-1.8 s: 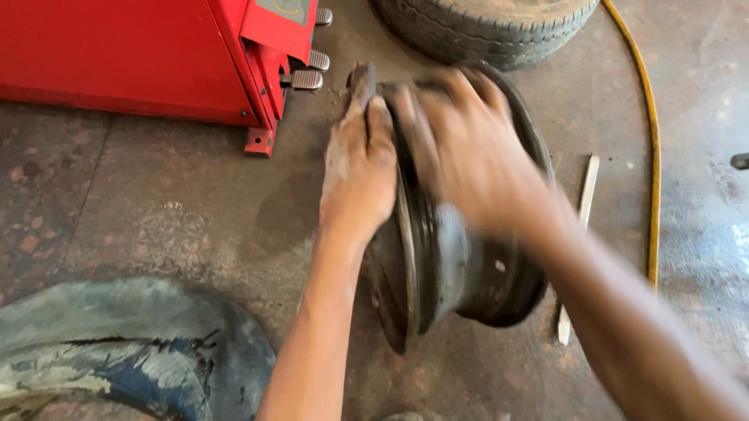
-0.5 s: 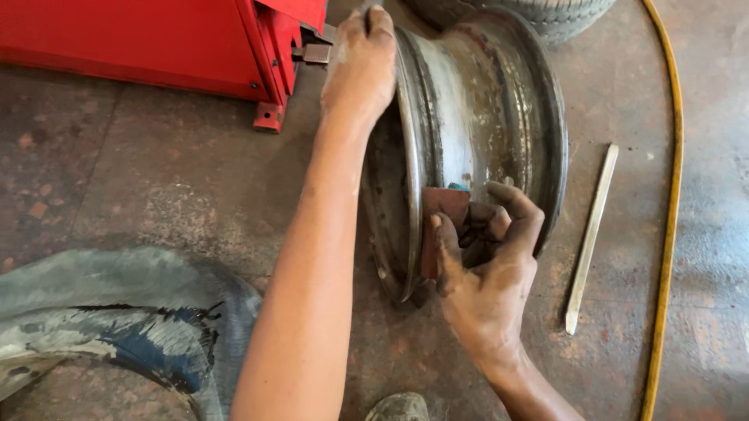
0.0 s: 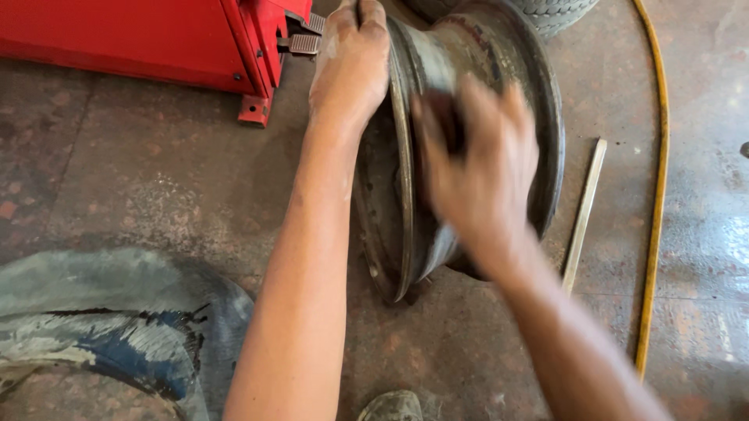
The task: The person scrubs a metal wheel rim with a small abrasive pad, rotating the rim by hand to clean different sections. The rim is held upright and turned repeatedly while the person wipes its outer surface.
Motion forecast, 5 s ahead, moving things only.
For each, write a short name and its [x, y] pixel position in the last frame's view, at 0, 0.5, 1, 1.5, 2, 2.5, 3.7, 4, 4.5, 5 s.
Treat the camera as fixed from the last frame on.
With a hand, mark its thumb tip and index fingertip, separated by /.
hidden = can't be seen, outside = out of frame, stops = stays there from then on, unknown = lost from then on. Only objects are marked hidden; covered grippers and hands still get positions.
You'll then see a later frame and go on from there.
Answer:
metal wheel rim: [459, 146] [456, 153] [453, 160] [461, 170] [460, 167] [469, 149] [456, 135] [456, 146] [455, 130] [451, 150]
red and blue abrasive pad: [440, 131] [443, 92] [421, 76] [424, 45] [450, 82] [550, 225] [442, 171] [418, 67] [436, 157] [394, 42]
right hand: [429, 116]/[445, 117] [429, 97]/[445, 101] [414, 77]/[429, 69] [413, 36]/[428, 19] [440, 79]/[459, 69] [549, 200]/[537, 188] [422, 105]/[437, 95] [405, 39]/[423, 16] [414, 95]/[428, 78] [377, 19]/outside

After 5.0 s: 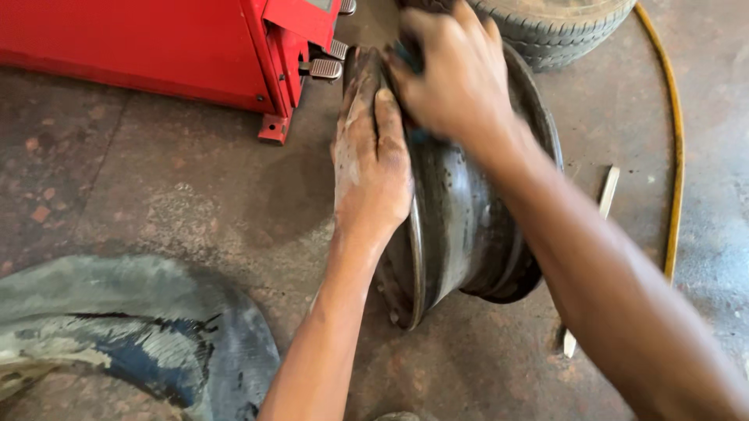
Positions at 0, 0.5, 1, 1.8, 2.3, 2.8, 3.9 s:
metal wheel rim: [463, 185] [466, 178] [467, 161] [464, 161] [471, 157] [464, 149] [469, 172]
red and blue abrasive pad: [410, 82] [436, 101] [455, 205] [451, 147] [460, 226] [455, 242] [417, 51]
left hand: [385, 97]/[371, 56] [393, 64]/[374, 43] [393, 66]/[381, 37] [386, 52]/[372, 21] [394, 57]/[375, 23] [382, 47]/[372, 26] [391, 61]/[378, 32]
right hand: [394, 61]/[414, 30] [431, 103]/[442, 82] [432, 160]/[447, 152] [430, 116]/[447, 98] [446, 176]/[463, 162] [441, 193]/[457, 199] [401, 49]/[418, 27]

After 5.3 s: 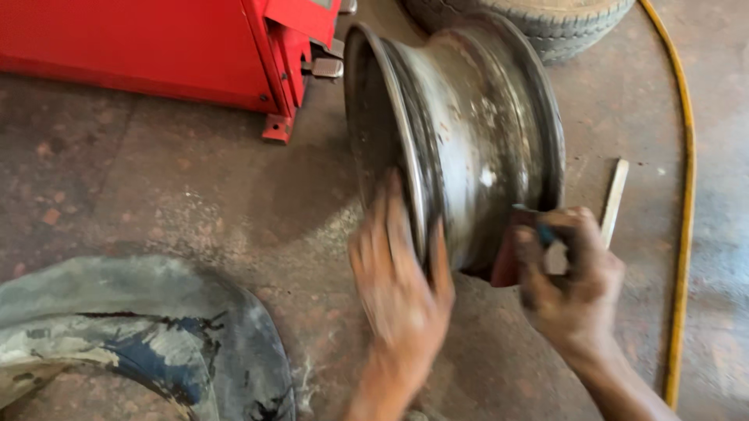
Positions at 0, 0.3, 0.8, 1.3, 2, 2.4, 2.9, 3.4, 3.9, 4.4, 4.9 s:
metal wheel rim: [459, 152] [458, 172] [442, 152] [438, 151] [455, 133] [442, 121] [449, 137] [440, 135] [445, 119] [448, 123] [447, 144]
red and blue abrasive pad: [520, 246] [524, 209] [464, 103] [521, 123] [463, 178] [418, 88] [424, 60] [418, 116] [433, 165] [436, 107] [422, 70]
left hand: [433, 228]/[390, 189] [430, 307]/[408, 297] [440, 225]/[405, 214] [400, 134]/[367, 107] [390, 87]/[379, 43] [376, 48]/outside [380, 32]/outside [377, 37]/outside [389, 22]/outside [391, 26]/outside [391, 33]/[382, 2]
right hand: [518, 231]/[533, 230] [522, 188]/[540, 177] [460, 65]/[477, 51] [539, 76]/[537, 65] [469, 156]/[467, 150] [407, 70]/[417, 50] [412, 42]/[430, 6] [406, 92]/[418, 64] [421, 122]/[436, 107] [424, 103]/[434, 92] [421, 68]/[434, 29]

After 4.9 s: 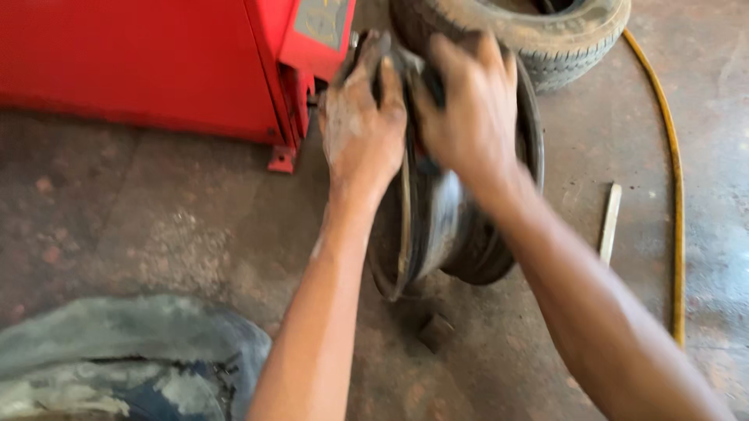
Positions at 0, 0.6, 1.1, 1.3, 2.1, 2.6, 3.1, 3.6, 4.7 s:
metal wheel rim: [451, 175] [449, 152] [444, 151] [452, 146] [451, 145] [453, 138] [450, 144] [445, 160] [447, 174]
red and blue abrasive pad: [427, 103] [427, 219] [435, 142] [432, 199] [421, 222] [415, 222] hidden hidden hidden
left hand: [396, 67]/[387, 36] [383, 61]/[377, 27] [387, 40]/[369, 31] [385, 40]/[364, 29] [381, 47]/[371, 28] [380, 31]/[363, 39] [386, 39]/[371, 34] [380, 41]/[369, 32] [383, 97]/[374, 59]
right hand: [426, 101]/[440, 64] [424, 178]/[431, 171] [425, 123]/[430, 111] [419, 153]/[422, 149] [415, 205]/[434, 189] [408, 229]/[410, 177] [404, 153]/[409, 100] [408, 145]/[409, 98] [409, 139]/[399, 86]

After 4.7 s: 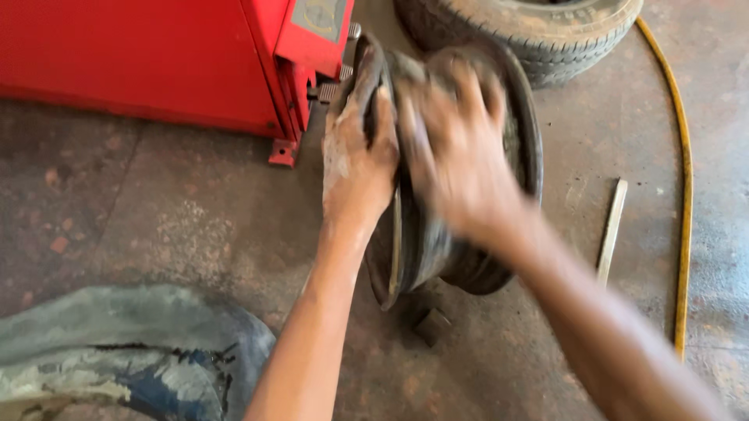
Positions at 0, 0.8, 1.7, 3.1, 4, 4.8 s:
metal wheel rim: [447, 173] [451, 179] [445, 152] [435, 140] [454, 168] [448, 159]
red and blue abrasive pad: hidden hidden [433, 153] [413, 114] hidden hidden
left hand: [383, 94]/[374, 55] [384, 103]/[378, 64] [383, 58]/[381, 29] [405, 220]/[380, 203] [387, 105]/[378, 60] [387, 77]/[376, 36]
right hand: [408, 138]/[399, 83] [403, 82]/[403, 75] [399, 173]/[410, 119] [417, 97]/[404, 59] [416, 117]/[410, 81] [418, 131]/[414, 98]

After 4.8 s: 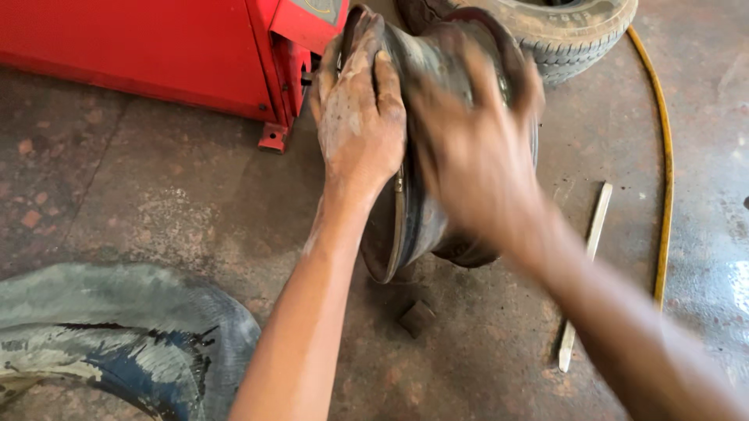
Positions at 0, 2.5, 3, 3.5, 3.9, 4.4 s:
metal wheel rim: [442, 146] [451, 137] [449, 140] [450, 118] stops
red and blue abrasive pad: hidden [417, 24] [411, 21] [437, 161] [436, 163] [435, 93]
left hand: [386, 60]/[377, 19] [394, 75]/[379, 30] [391, 76]/[382, 34] [391, 54]/[382, 18] [395, 57]/[382, 16] [394, 74]/[384, 27]
right hand: [414, 116]/[412, 83] [411, 33]/[431, 2] [407, 41]/[426, 14] [433, 124]/[446, 117] [428, 122]/[446, 96] [425, 76]/[441, 57]

